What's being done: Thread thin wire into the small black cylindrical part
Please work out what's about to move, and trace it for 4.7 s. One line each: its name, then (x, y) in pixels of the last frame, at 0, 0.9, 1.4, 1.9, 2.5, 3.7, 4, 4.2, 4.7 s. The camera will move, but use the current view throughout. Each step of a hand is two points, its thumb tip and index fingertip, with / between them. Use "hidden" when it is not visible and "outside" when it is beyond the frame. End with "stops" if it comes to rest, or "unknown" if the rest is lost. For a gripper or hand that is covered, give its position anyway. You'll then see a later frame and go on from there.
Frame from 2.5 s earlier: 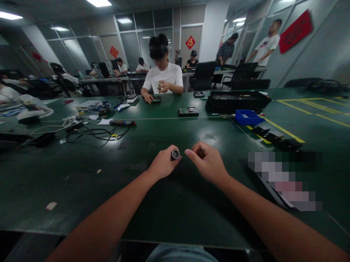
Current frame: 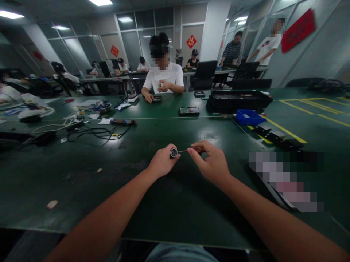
right hand: (189, 150)/(191, 150) (202, 137)/(198, 140) (196, 144)/(192, 147) (194, 145)/(190, 149) (199, 139)/(194, 144) (190, 150)/(187, 149) (193, 147)/(190, 145) (197, 141)/(193, 144) (196, 142)/(193, 144)

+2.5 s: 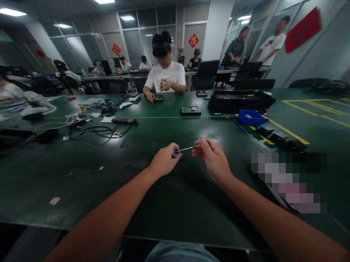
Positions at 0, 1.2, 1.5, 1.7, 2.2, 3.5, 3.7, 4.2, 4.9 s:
right hand: (201, 139)/(196, 143) (192, 149)/(190, 148) (195, 147)/(192, 145) (200, 140)/(195, 143) (199, 142)/(195, 144) (203, 138)/(200, 141) (201, 141)/(197, 143) (193, 147)/(192, 148) (195, 145)/(194, 147)

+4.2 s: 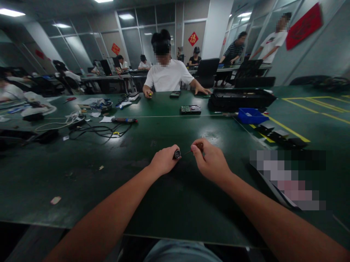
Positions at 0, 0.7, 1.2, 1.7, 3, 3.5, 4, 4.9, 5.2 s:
right hand: (193, 146)/(191, 147) (195, 144)/(193, 146) (194, 146)/(192, 147) (194, 145)/(192, 147) (187, 155)/(189, 158) (186, 153)/(184, 153) (184, 156)/(185, 152) (182, 157)/(185, 152) (188, 150)/(186, 148)

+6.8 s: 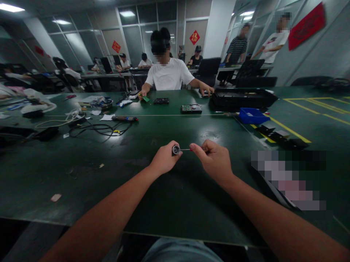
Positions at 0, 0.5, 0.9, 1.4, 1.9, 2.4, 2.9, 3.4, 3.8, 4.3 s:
thin metal tool with red handle: (188, 150) (186, 150) (189, 147) (194, 144) (188, 148) (185, 151) (186, 150) (188, 149) (192, 149) (190, 146)
right hand: (192, 145)/(203, 156) (191, 151)/(188, 146) (197, 144)/(193, 143) (208, 135)/(202, 138) (194, 144)/(195, 147) (188, 151)/(196, 156) (190, 150)/(188, 148) (194, 149)/(191, 140) (203, 136)/(198, 142) (200, 140)/(198, 141)

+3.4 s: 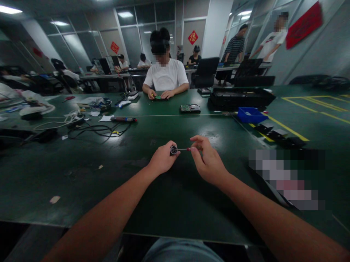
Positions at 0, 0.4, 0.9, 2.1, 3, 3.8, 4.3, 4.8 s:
right hand: (192, 149)/(189, 140) (201, 136)/(197, 141) (199, 140)/(196, 140) (186, 154)/(184, 153) (200, 135)/(196, 141) (191, 144)/(194, 148) (193, 146)/(189, 148) (203, 135)/(199, 139)

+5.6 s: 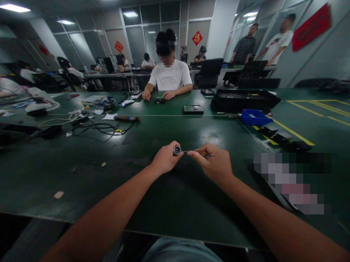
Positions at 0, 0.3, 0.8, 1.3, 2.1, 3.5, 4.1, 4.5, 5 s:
thin metal tool with red handle: (186, 152) (187, 151) (188, 150) (194, 148) (189, 149) (194, 146) (198, 151) hidden hidden
small round metal insert: (177, 150) (177, 150) (177, 150) (179, 151) (178, 150) (178, 151) (181, 164) stops
right hand: (189, 151)/(198, 156) (189, 151)/(195, 152) (193, 149)/(190, 149) (203, 137)/(199, 143) (193, 147)/(197, 149) (204, 139)/(201, 142) (204, 140)/(202, 146) (187, 159)/(186, 160) (182, 169)/(183, 166)

